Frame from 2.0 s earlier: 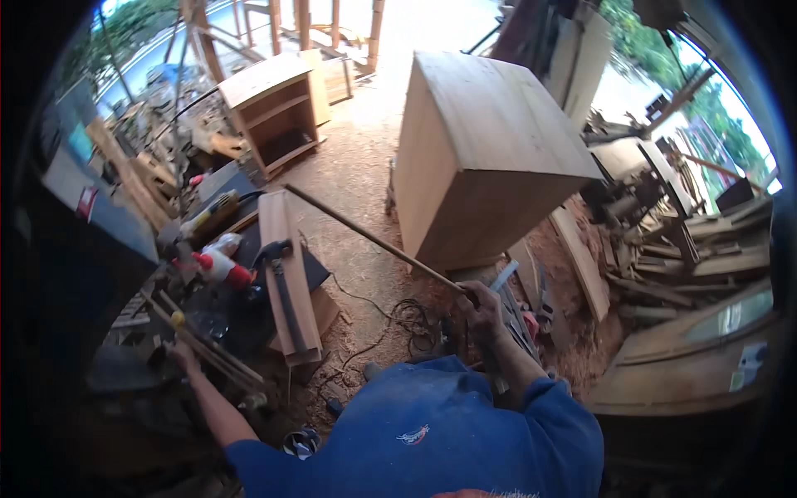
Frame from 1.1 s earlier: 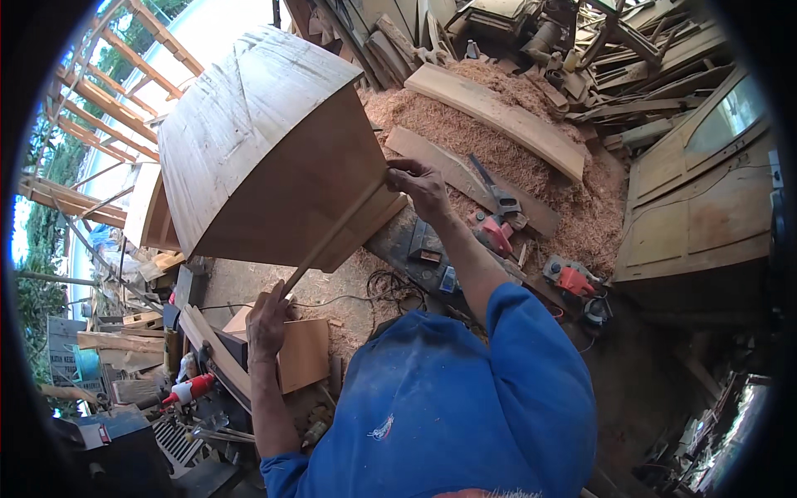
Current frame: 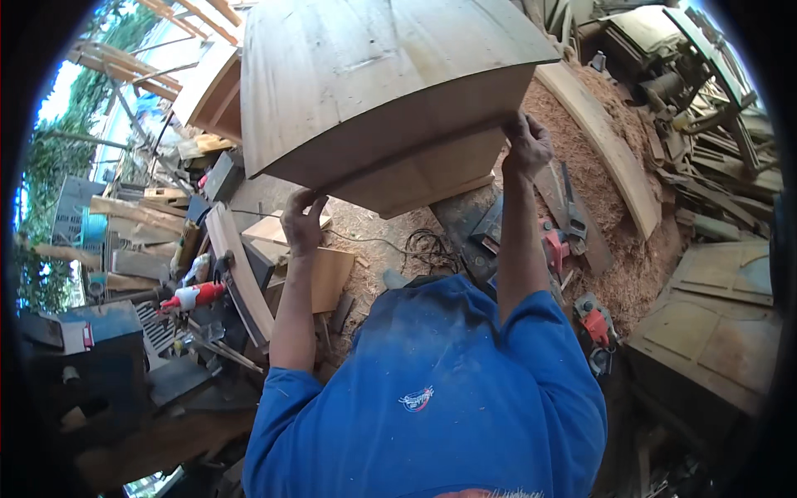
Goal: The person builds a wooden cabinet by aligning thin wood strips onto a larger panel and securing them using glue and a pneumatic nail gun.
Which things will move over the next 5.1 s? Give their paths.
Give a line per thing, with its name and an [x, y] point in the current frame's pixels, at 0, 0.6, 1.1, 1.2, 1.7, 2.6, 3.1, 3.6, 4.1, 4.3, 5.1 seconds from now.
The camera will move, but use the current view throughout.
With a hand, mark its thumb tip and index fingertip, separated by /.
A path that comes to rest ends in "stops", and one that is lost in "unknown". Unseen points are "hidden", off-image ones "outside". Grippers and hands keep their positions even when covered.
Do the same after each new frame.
thin wood strip: [411, 152] [411, 154] [416, 150] [414, 151] [415, 150] [417, 150] [419, 150] [412, 152] [396, 159] [413, 151] [405, 148]
left hand: [324, 198]/[314, 192] [376, 196]/[379, 204] [383, 163]/[389, 163] [383, 163]/[390, 163] [382, 164]/[389, 165] [404, 156]/[413, 158] [444, 141]/[450, 142] [454, 133]/[463, 135] [462, 129]/[469, 131] [466, 127]/[473, 129] [465, 123]/[475, 125]
right hand: [518, 113]/[520, 116] [518, 114]/[522, 116] [511, 115]/[515, 114] [510, 116]/[514, 115] [511, 117]/[514, 114] [519, 117]/[517, 115] [518, 118]/[518, 117] [523, 121]/[524, 115] [547, 105]/[550, 94] [727, 156]/[687, 93] [245, 213]/[240, 201]

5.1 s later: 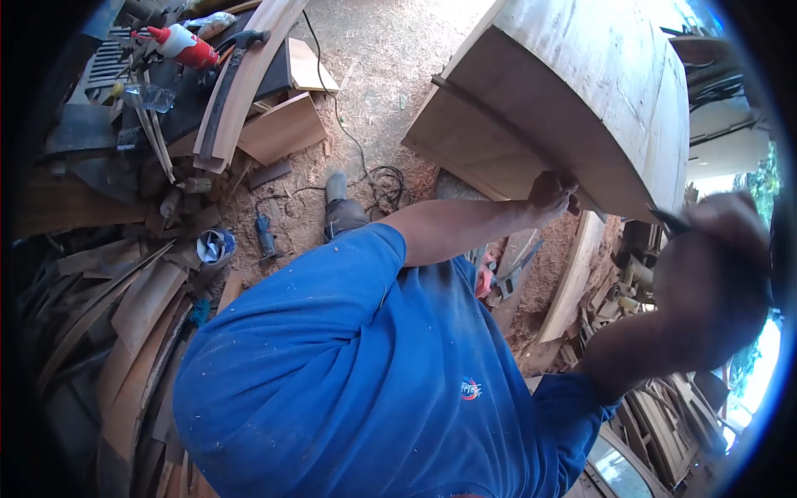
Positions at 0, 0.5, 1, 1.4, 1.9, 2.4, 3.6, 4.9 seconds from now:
thin wood strip: [517, 134] [524, 157] [516, 185] [493, 185] [488, 194] [485, 196] [484, 188] [485, 368]
black pen: [704, 239] outside outside outside [451, 21] [452, 30] outside hidden
left hand: [574, 179]/[575, 187] [585, 196]/[584, 211] [584, 200]/[583, 215] [586, 203]/[584, 218] [587, 208]/[584, 221] [585, 210]/[582, 223] [588, 214]/[583, 223] [428, 377]/[429, 375]
right hand: [656, 167]/[644, 135] outside outside/[445, 5] [419, 11]/[447, 22] [443, 22]/[455, 31] [446, 27]/[458, 37] outside unknown

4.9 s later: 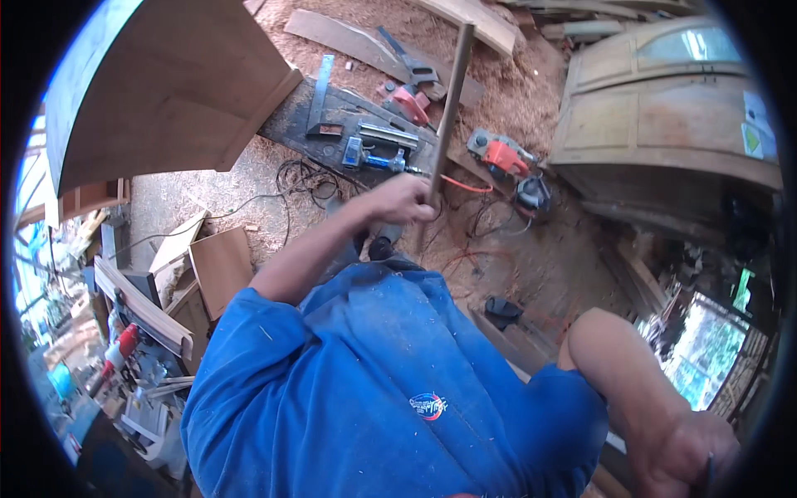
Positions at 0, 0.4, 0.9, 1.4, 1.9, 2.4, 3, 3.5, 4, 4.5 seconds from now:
thin wood strip: [445, 134] [358, 119] [349, 117] [349, 133] stops
hand saw: [411, 62] [411, 62] [411, 62] [411, 62] [411, 62] [411, 62] [415, 59] [401, 102] stops
left hand: [426, 214]/[428, 209] [347, 155]/[340, 144] [334, 140]/[333, 127] [330, 154]/[331, 139] [366, 107]/[362, 103] [369, 109]/[366, 104] stops

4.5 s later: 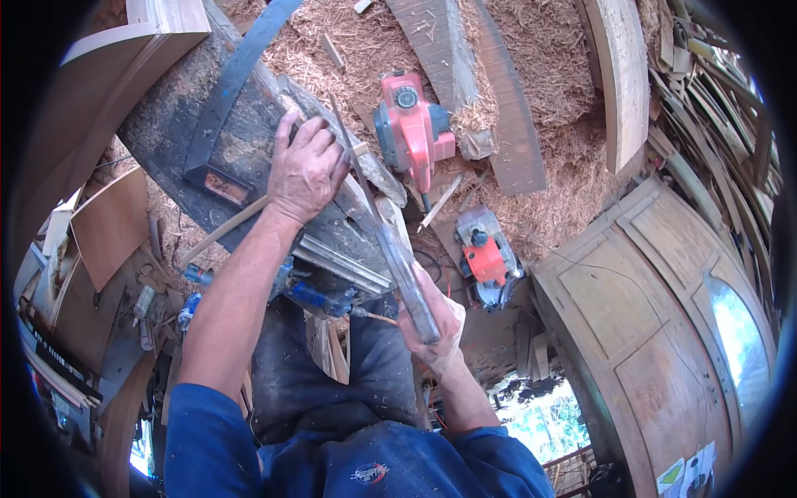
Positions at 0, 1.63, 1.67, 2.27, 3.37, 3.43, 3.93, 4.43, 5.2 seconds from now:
thin wood strip: [271, 199] [271, 199] [272, 198] [271, 201] [269, 202] [268, 200] [258, 204] [218, 329] outside
hand saw: [389, 243] [382, 233] [377, 217] [388, 242] [397, 258] [391, 253] [494, 106] stops
left hand: [348, 157]/[339, 148] [347, 157]/[341, 148] [347, 157]/[341, 148] [344, 159]/[337, 151] [345, 156]/[337, 149] [347, 156]/[339, 150] [352, 155]/[339, 147] [353, 154]/[342, 150] outside
right hand: [408, 306]/[420, 265] [391, 292]/[407, 239] [389, 287]/[405, 233] [401, 308]/[415, 253] [400, 317]/[420, 262] [396, 308]/[414, 251] [483, 182]/[511, 144] [474, 265]/[486, 239] [237, 479]/[217, 458]

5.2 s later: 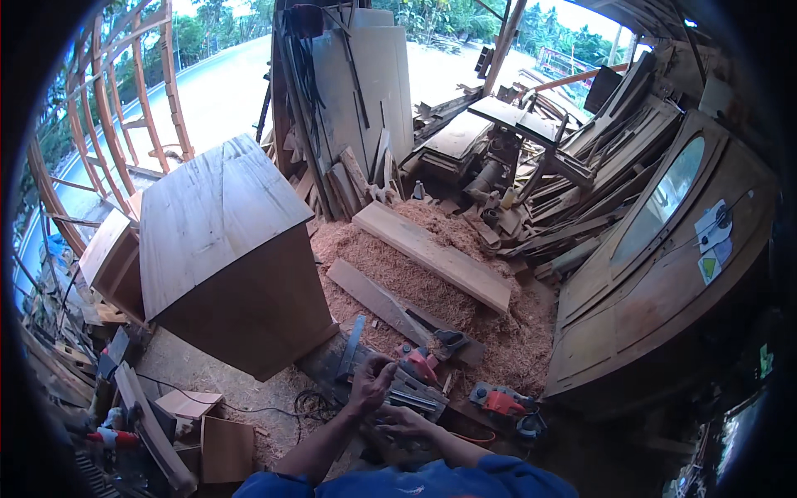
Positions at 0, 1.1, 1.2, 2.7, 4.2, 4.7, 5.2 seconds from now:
thin wood strip: [371, 405] outside outside [155, 486] [193, 488] [195, 491] [199, 495]
red and white glue bottle: [115, 437] [115, 437] [115, 437] [61, 366] [93, 376] [92, 381] [107, 393]
left hand: [389, 366]/[389, 365] outside/[174, 492] outside/[160, 497] [144, 483]/[152, 473] [180, 484]/[197, 475] stops
right hand: [379, 427]/[371, 406] [239, 491]/[241, 493] outside [68, 364]/[66, 343] [107, 396]/[103, 337] [107, 400]/[100, 343] [119, 408]/[115, 363]

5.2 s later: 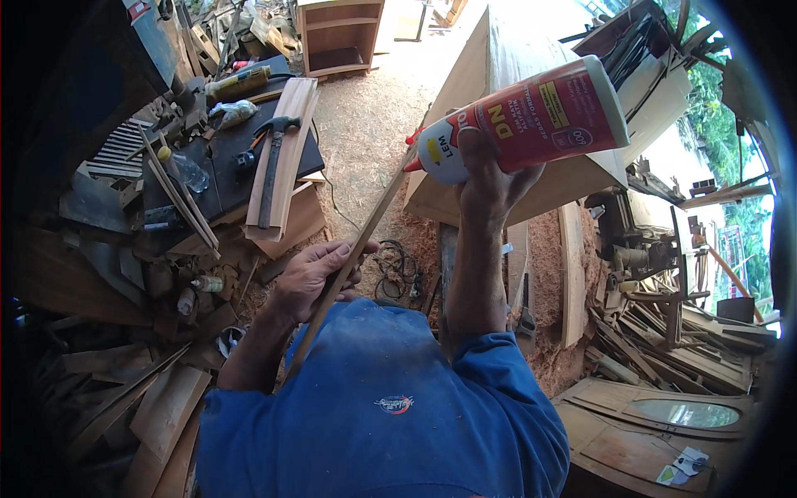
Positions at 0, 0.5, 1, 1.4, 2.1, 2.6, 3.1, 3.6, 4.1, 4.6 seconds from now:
thin wood strip: [345, 271] [314, 174] [397, 164] [412, 169] [413, 172] [415, 177] [421, 179] [431, 178] [431, 176] [429, 165]
red and white glue bottle: [517, 122] [571, 115] [645, 67] [601, 38] [583, 30] [587, 38] [580, 56] [568, 93] [560, 119] [549, 141]
left hand: [344, 242]/[372, 248] [316, 156]/[335, 153] [392, 134]/[413, 123] [411, 141]/[432, 131] [413, 146]/[432, 136] [416, 151]/[434, 141] [423, 151]/[442, 142] [432, 143]/[448, 140] [430, 138]/[447, 132] [427, 120]/[445, 115]
right hand: [459, 132]/[505, 104] [556, 135]/[575, 115] [562, 64]/[588, 45] [524, 34]/[565, 32] [522, 36]/[560, 31] [527, 43]/[567, 39] [532, 59]/[561, 53] [536, 99]/[555, 89] [531, 124]/[545, 107] [517, 147]/[534, 124]

